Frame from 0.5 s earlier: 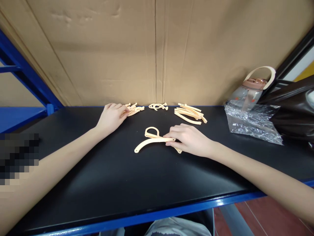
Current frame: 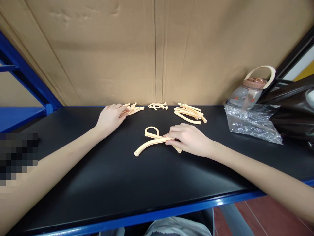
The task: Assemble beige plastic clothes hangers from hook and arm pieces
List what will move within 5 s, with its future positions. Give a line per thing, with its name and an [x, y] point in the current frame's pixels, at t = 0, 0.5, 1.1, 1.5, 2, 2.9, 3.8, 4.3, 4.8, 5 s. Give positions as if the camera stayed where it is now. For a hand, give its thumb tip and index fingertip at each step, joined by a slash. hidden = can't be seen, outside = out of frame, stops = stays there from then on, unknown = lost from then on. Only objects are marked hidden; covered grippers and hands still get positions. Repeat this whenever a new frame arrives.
beige curved hanger arm: [154, 141] [162, 129] stops
beige forked hanger piece: hidden hidden hidden [152, 125] [163, 134] [162, 147] [163, 149] [163, 151] [165, 148] [165, 148]
beige forked hanger piece: hidden hidden hidden hidden hidden hidden [127, 109] [150, 121] [155, 126] [152, 126]
left hand: [127, 112]/[128, 113] [128, 112]/[128, 114] [126, 109]/[129, 113] [148, 124]/[151, 129] [157, 136]/[161, 132] [127, 116]/[130, 113] [130, 110]/[131, 109] [150, 125]/[151, 124] [159, 133]/[155, 135] [159, 131]/[153, 133]
right hand: [166, 142]/[165, 141] [172, 130]/[171, 131] [168, 136]/[167, 133] [169, 129]/[167, 116] [168, 132]/[168, 135] [168, 135]/[173, 141] [167, 136]/[173, 141] [167, 136]/[170, 138] [167, 136]/[169, 134] [168, 135]/[169, 134]

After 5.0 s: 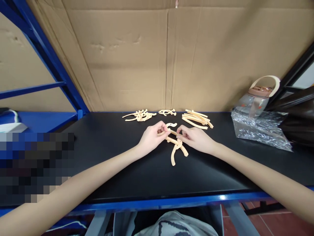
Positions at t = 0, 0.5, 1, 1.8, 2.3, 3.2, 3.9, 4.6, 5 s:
beige forked hanger piece: [175, 148] [175, 148] [175, 148] [178, 142] [178, 142] [179, 135] [184, 137] stops
beige forked hanger piece: [165, 128] [164, 132] [152, 124] [157, 128] [158, 129] [160, 125] stops
left hand: [170, 132]/[165, 134] [168, 131]/[162, 133] [155, 127]/[149, 130] [158, 134]/[159, 132] [157, 135]/[160, 131] [166, 140]/[168, 139] [159, 128]/[158, 134] [158, 126]/[156, 137] [160, 131]/[158, 141]
right hand: [177, 137]/[178, 136] [177, 136]/[178, 136] [179, 133]/[180, 135] [172, 157]/[178, 160] [172, 162]/[181, 161] [179, 140]/[180, 138] [180, 137]/[178, 132] [175, 144]/[177, 143] [176, 150]/[181, 151]

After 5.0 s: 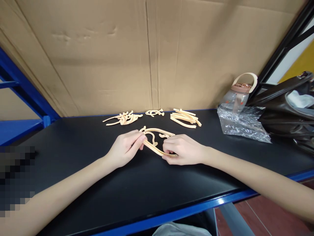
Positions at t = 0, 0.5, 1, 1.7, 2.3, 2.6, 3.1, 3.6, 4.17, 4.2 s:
beige curved hanger arm with end holes: [157, 151] [159, 142] [163, 140] [168, 156] [166, 145] [163, 141] [162, 145] [154, 162] stops
left hand: [143, 137]/[142, 149] [151, 144]/[153, 142] [152, 147]/[151, 145] [156, 162]/[151, 164] [153, 146]/[152, 145] [149, 141]/[154, 140] [151, 146]/[152, 145] [154, 152]/[154, 151] [153, 147]/[157, 144] [153, 147]/[157, 145]
right hand: [164, 156]/[170, 157] [164, 136]/[169, 140] [168, 126]/[176, 131] [169, 132]/[185, 139] [168, 134]/[180, 142] [168, 134]/[174, 140] [167, 140]/[177, 147] [159, 165]/[167, 159] [159, 164]/[164, 155] [159, 163]/[164, 154]

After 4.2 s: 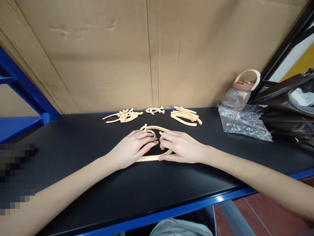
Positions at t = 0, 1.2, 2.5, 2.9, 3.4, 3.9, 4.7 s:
beige curved hanger arm with end holes: [152, 158] [155, 155] [155, 155] [155, 155] [155, 155] [156, 154] [151, 149]
beige hanger hook: [153, 132] [157, 133] [160, 131] [161, 129] [163, 131] [164, 127] [168, 119]
left hand: [153, 145]/[157, 142] [152, 143]/[153, 145] [155, 146]/[154, 147] [156, 148]/[157, 149] [157, 152]/[158, 152] [155, 157]/[156, 156] [154, 151]/[148, 151]
right hand: [159, 160]/[164, 151] [166, 135]/[165, 129] [165, 142]/[162, 136] [163, 142]/[159, 139] [160, 148]/[160, 150] [163, 140]/[163, 142] [165, 132]/[165, 135]

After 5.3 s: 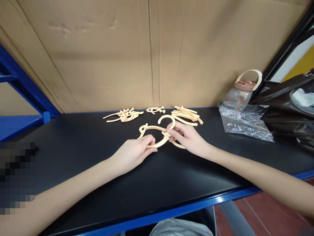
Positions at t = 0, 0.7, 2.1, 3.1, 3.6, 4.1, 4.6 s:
beige curved hanger arm with end holes: [153, 146] [149, 148] [148, 153] [147, 153] [148, 155] stops
beige hanger hook: [170, 118] [166, 126] [161, 125] [158, 129] stops
left hand: [155, 147]/[150, 149] [154, 149]/[149, 149] [162, 152]/[158, 152] [163, 152]/[158, 152] [164, 154]/[160, 153] stops
right hand: [168, 131]/[167, 134] [164, 139]/[162, 141] [165, 137]/[161, 136] [163, 141]/[159, 139] [164, 144]/[164, 144] [165, 146]/[165, 147] [163, 147]/[163, 148]

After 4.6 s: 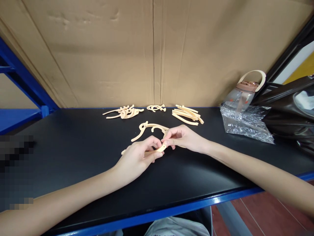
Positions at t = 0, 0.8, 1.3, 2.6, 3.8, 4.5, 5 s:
beige curved hanger arm with end holes: [147, 153] [147, 153] [147, 153] [146, 153] [149, 150] [143, 155] [136, 156]
beige hanger hook: [159, 128] [160, 129] [161, 126] [166, 123] [161, 125] [150, 130] [151, 117]
left hand: [163, 152]/[160, 152] [163, 150]/[159, 151] [164, 150]/[158, 146] [162, 152]/[162, 151] [162, 150]/[161, 144] [159, 145]/[160, 146] [154, 140]/[156, 127]
right hand: [163, 145]/[163, 146] [166, 152]/[161, 147] [164, 149]/[162, 149] [161, 147]/[162, 145] [167, 138]/[159, 134] [168, 143]/[154, 142] [169, 132]/[162, 128]

